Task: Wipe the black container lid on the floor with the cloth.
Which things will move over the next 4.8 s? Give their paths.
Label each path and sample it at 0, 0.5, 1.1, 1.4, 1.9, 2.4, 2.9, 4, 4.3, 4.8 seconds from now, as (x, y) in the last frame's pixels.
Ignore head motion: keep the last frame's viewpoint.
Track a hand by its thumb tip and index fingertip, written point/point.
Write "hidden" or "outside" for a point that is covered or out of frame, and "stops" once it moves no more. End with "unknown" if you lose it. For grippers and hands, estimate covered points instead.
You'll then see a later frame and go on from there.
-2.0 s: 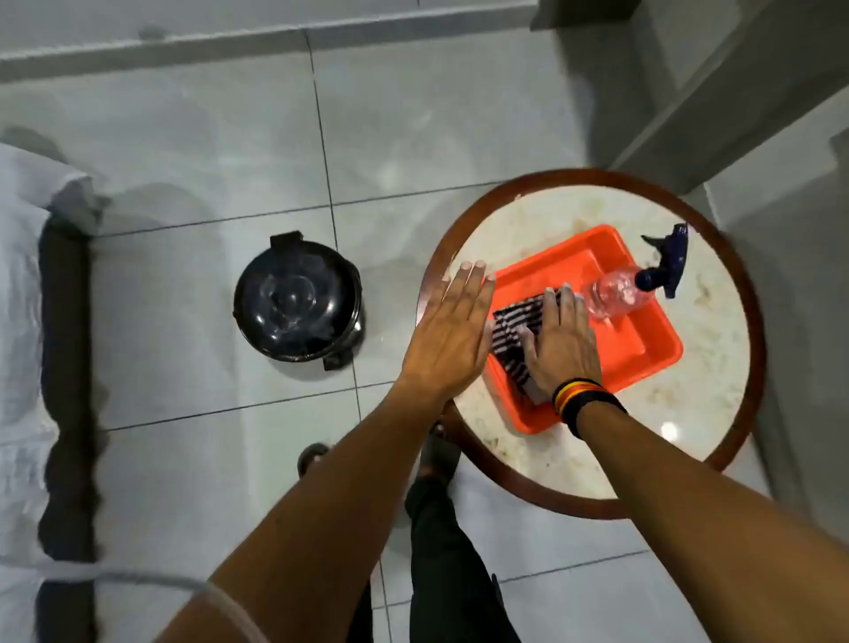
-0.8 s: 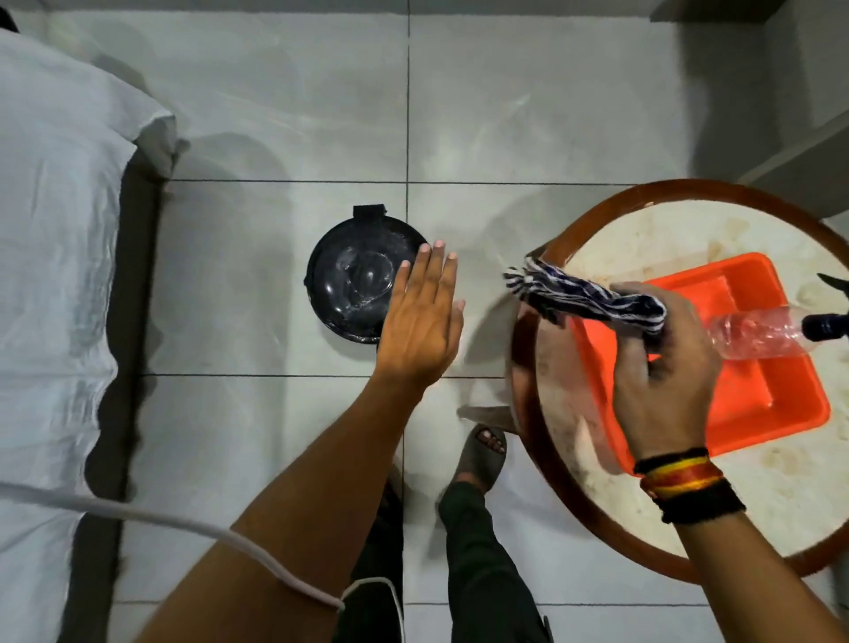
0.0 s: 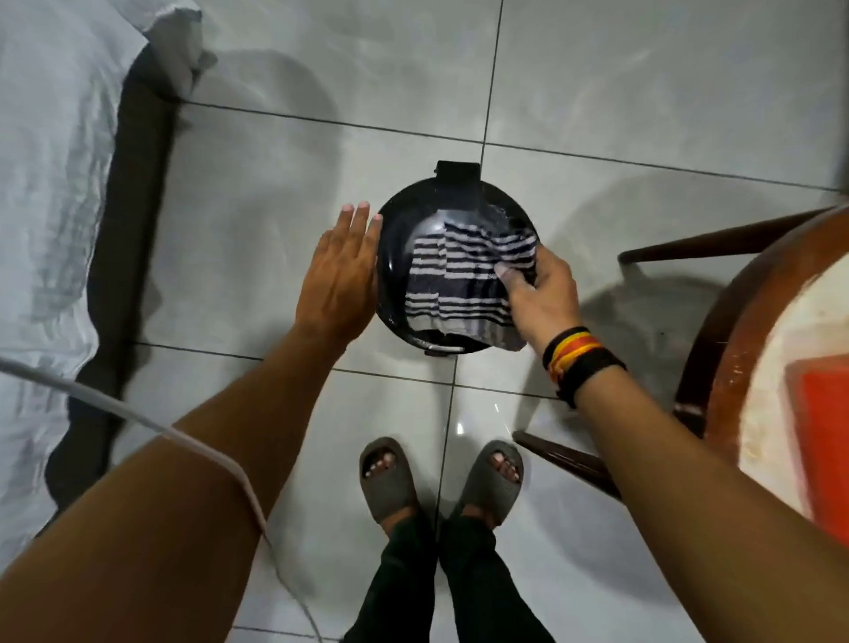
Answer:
black and white striped cloth: (467, 281) (497, 276) (459, 214) (505, 249) (506, 262) (482, 208) (512, 272) (497, 302) (500, 268) (505, 278)
left hand: (390, 261)/(372, 218) (409, 232)/(411, 200) (412, 235)/(411, 207) (414, 234)/(414, 202) (415, 232)/(414, 200) (410, 234)/(411, 201) (415, 238)/(414, 203) (416, 239)/(415, 203) (419, 241)/(417, 205) (485, 189)/(499, 171)
right hand: (501, 267)/(501, 249) (451, 287)/(501, 254) (430, 239)/(439, 198) (481, 262)/(505, 224) (478, 281)/(500, 241) (455, 229)/(453, 185) (478, 293)/(500, 254) (461, 311)/(493, 282) (464, 286)/(481, 250) (468, 286)/(490, 256)

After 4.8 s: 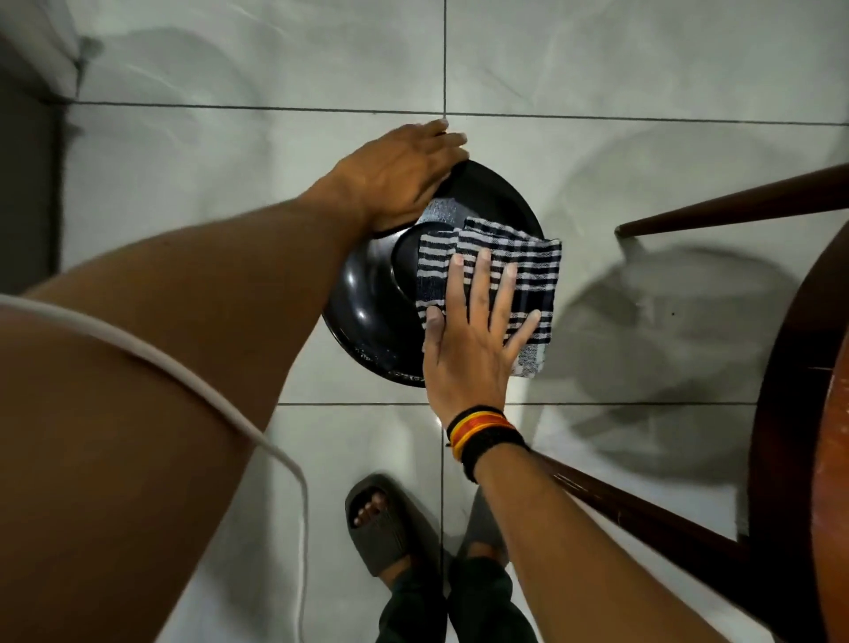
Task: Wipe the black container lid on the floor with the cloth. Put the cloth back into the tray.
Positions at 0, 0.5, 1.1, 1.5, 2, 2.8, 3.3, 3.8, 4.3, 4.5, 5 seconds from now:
black and white striped cloth: (488, 289) (469, 203) (486, 328) (451, 237) (459, 210) (498, 228) (439, 370) (454, 319) (470, 317) (485, 277) hidden
round black lidded container: (432, 269) (414, 260) (438, 347) (437, 286) (440, 273) stops
left hand: (447, 171)/(464, 145) (326, 215)/(320, 205) (340, 323)/(293, 297) (357, 377)/(340, 372) (394, 279)/(369, 224) (394, 278)/(385, 224) (398, 277)/(387, 222) (439, 299)/(411, 250) (445, 293)/(437, 277) (455, 256)/(433, 236) unknown
right hand: (440, 304)/(465, 260) (447, 241)/(438, 189) (454, 372)/(470, 317) (454, 287)/(424, 237) (479, 257)/(455, 199) (481, 234)/(509, 185) (437, 396)/(468, 349) (469, 326)/(532, 304) (500, 322)/(521, 322) (525, 282)/(537, 279) unknown

